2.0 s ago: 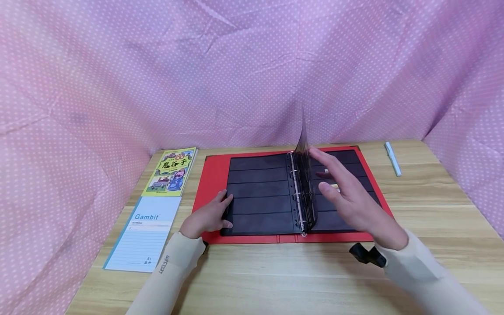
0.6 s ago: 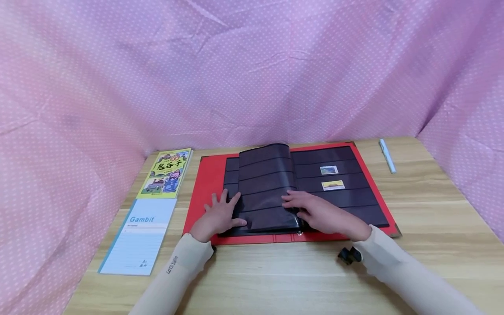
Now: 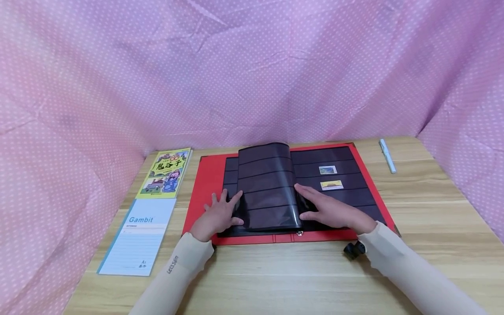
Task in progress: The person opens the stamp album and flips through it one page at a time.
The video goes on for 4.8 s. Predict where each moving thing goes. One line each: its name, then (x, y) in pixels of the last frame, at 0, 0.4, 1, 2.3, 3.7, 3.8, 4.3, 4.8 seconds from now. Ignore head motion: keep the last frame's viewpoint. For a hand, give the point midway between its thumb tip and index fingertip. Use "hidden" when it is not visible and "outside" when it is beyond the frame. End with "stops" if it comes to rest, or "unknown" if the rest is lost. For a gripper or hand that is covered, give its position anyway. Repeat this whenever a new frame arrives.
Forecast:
black stamp album page: (266, 187) (266, 188) (264, 189) (255, 194) stops
black album page with two stamps: (336, 186) (336, 186) (336, 186) (336, 186) (336, 186) (331, 187) (331, 185) (320, 187)
right hand: (296, 202) (292, 201) (286, 201) (285, 194) (358, 202) (357, 202) (360, 191) (333, 195)

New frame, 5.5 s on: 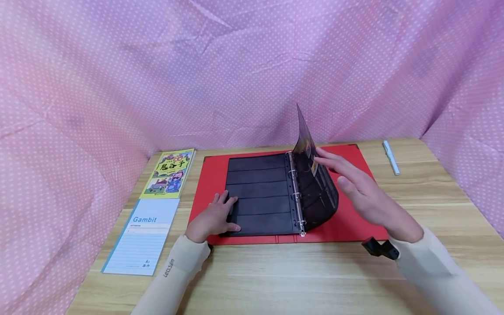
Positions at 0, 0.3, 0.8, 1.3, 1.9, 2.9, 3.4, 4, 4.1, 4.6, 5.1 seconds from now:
black album page with two stamps: (313, 178) (307, 175) (292, 171) (266, 182) (271, 188) (269, 188) (268, 189) (266, 189) (265, 189) (264, 188) (259, 191)
left hand: (236, 215) (236, 215) (236, 215) (225, 194) (245, 212) (241, 212) (238, 211) (236, 211) (235, 211) (231, 210) (231, 210)
right hand: (324, 170) (320, 166) (302, 183) (292, 216) (293, 215) (296, 202) (294, 202) (291, 201) (289, 201) (284, 202) (281, 204)

